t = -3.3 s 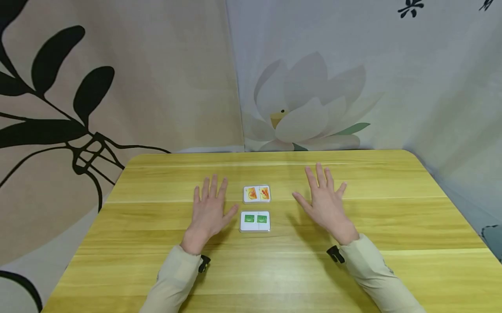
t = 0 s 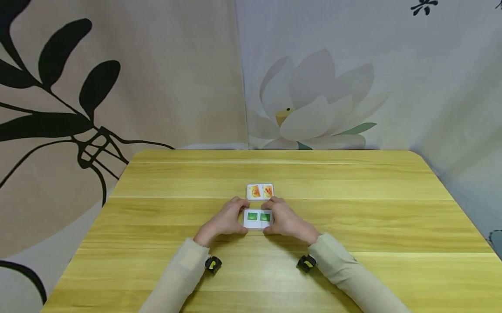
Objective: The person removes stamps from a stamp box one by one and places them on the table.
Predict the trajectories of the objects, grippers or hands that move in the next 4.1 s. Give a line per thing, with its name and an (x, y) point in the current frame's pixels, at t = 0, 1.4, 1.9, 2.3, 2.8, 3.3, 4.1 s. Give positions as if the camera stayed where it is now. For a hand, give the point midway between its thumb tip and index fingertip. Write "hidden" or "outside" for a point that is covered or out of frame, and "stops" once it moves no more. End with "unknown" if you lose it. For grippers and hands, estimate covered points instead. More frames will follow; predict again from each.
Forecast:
clear plastic box lid: (258, 218) (258, 217) (264, 216) (273, 217) (285, 217) (298, 220) (316, 219)
right hand: (258, 220) (260, 217) (269, 216) (280, 216) (289, 216) (299, 219) (318, 218)

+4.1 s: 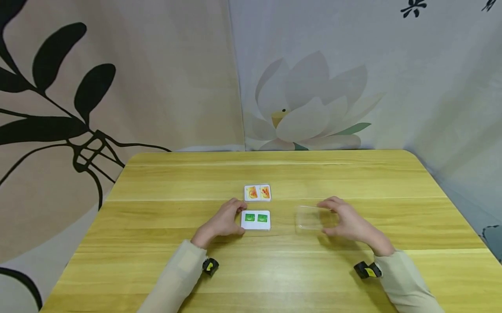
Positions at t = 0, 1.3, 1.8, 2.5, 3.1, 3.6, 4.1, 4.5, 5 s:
clear plastic box lid: (312, 218) (334, 218) (339, 218) stops
right hand: (314, 217) (335, 217) (338, 218) (336, 218) (322, 210) (311, 208) (298, 208) (288, 209) (275, 211)

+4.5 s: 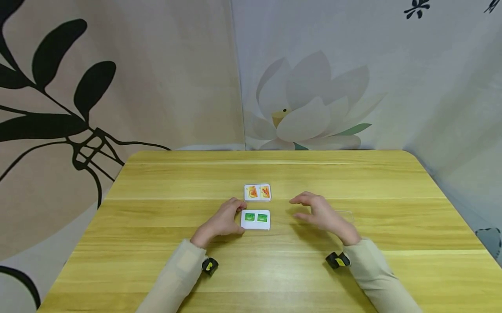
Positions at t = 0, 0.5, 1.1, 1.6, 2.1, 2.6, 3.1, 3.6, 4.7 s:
right hand: (288, 209) (275, 211) (264, 216) (260, 216) (258, 216) (259, 216) (259, 216) (260, 217) (263, 210)

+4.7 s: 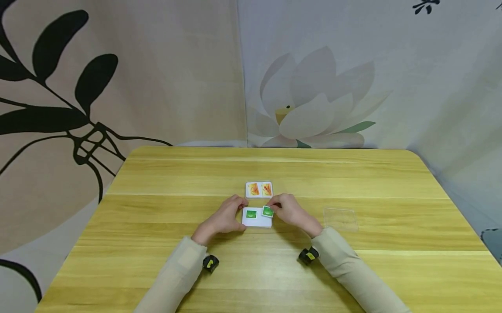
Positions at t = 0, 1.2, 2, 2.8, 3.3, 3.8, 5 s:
green stamp: (268, 211) (284, 209) (297, 208) (306, 214) stops
right hand: (264, 208) (281, 205) (294, 204) (302, 209) (303, 211) (303, 211) (298, 208)

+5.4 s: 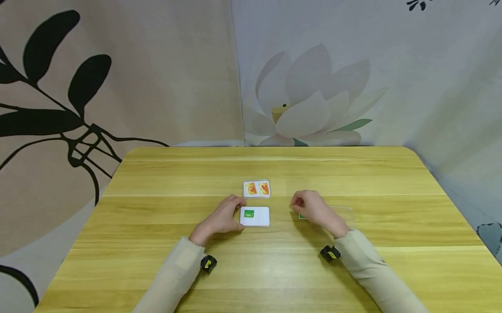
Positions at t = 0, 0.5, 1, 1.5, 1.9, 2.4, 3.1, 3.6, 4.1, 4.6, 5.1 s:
right hand: (288, 206) (276, 206) (267, 208) (256, 209) (248, 210) (245, 213) (245, 212) (245, 212) (245, 211) (248, 210) (253, 208)

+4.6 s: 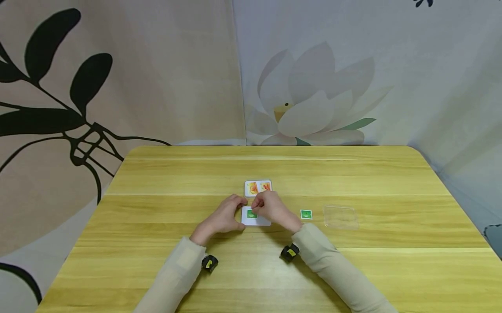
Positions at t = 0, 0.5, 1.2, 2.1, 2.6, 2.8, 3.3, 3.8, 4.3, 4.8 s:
green stamp: (252, 214) (258, 212) (266, 212) (280, 211) (286, 212) (287, 212) stops
left hand: (242, 215) (242, 216) (242, 216) (242, 216) (242, 216) (242, 215) (242, 215) (242, 215) (244, 215) (254, 207)
right hand: (249, 210) (254, 208) (263, 208) (277, 207) (283, 207) (285, 208) (286, 209) (287, 209) (286, 207) (297, 204)

